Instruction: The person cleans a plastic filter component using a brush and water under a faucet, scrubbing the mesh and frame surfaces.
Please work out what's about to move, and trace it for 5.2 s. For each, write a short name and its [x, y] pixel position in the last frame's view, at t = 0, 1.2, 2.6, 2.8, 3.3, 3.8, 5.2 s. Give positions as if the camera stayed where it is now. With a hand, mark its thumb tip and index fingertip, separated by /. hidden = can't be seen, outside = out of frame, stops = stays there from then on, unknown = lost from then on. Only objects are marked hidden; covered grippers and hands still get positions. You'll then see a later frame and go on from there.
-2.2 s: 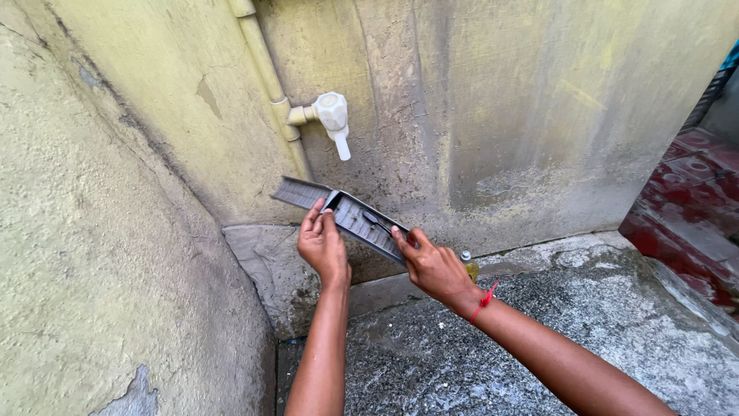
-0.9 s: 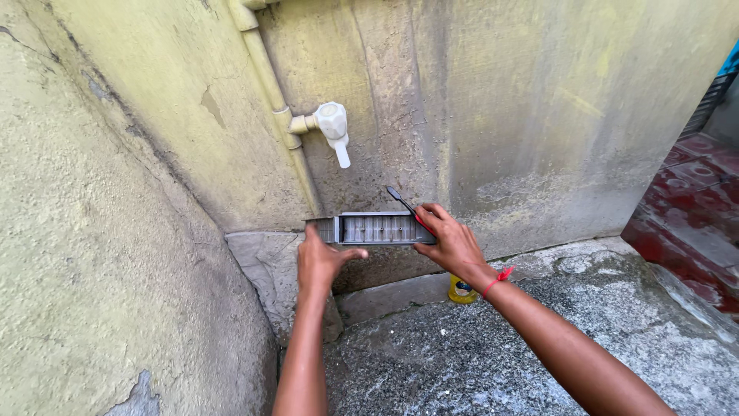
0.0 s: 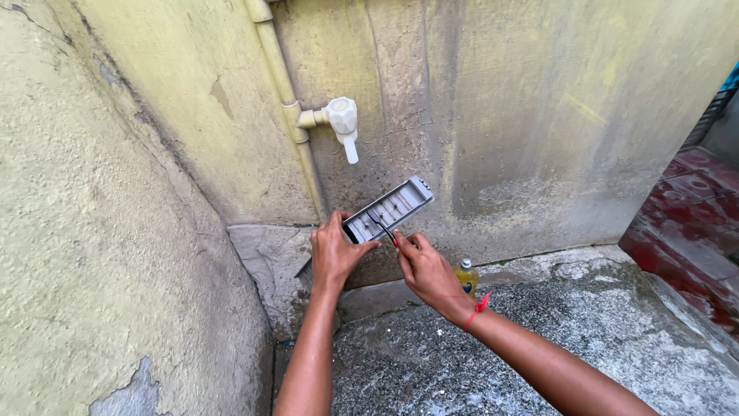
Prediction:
gray plastic lint filter with hinged cover: [386, 211] [393, 211] [390, 214] [388, 215] [394, 224] [396, 228] [385, 224]
black and red toothbrush: [391, 237] [400, 233] [417, 223] [411, 229] [422, 217] [420, 219] [422, 212]
left hand: [377, 244]/[349, 215] [387, 243]/[358, 215] [382, 247]/[355, 218] [380, 245]/[353, 214] [386, 255]/[366, 220] [386, 259]/[365, 221] [373, 257]/[352, 218]
right hand: [399, 253]/[393, 230] [407, 245]/[405, 240] [425, 231]/[424, 226] [425, 234]/[418, 234] [448, 217]/[426, 218] [453, 218]/[420, 218] [446, 212]/[428, 212]

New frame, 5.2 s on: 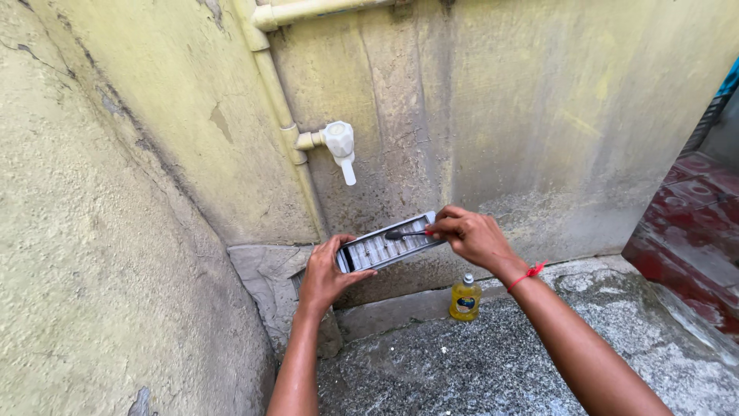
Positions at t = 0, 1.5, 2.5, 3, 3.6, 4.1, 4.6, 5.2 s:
black and red toothbrush: [420, 232] [419, 235] [427, 229] [434, 235] [432, 227] [435, 239] [430, 228] [429, 222]
right hand: [444, 231]/[427, 232] [436, 236]/[427, 232] [444, 226]/[437, 227] [447, 233]/[442, 233] [445, 228]/[440, 229] [450, 237]/[444, 236] [447, 228]/[438, 228] [449, 222]/[439, 221]

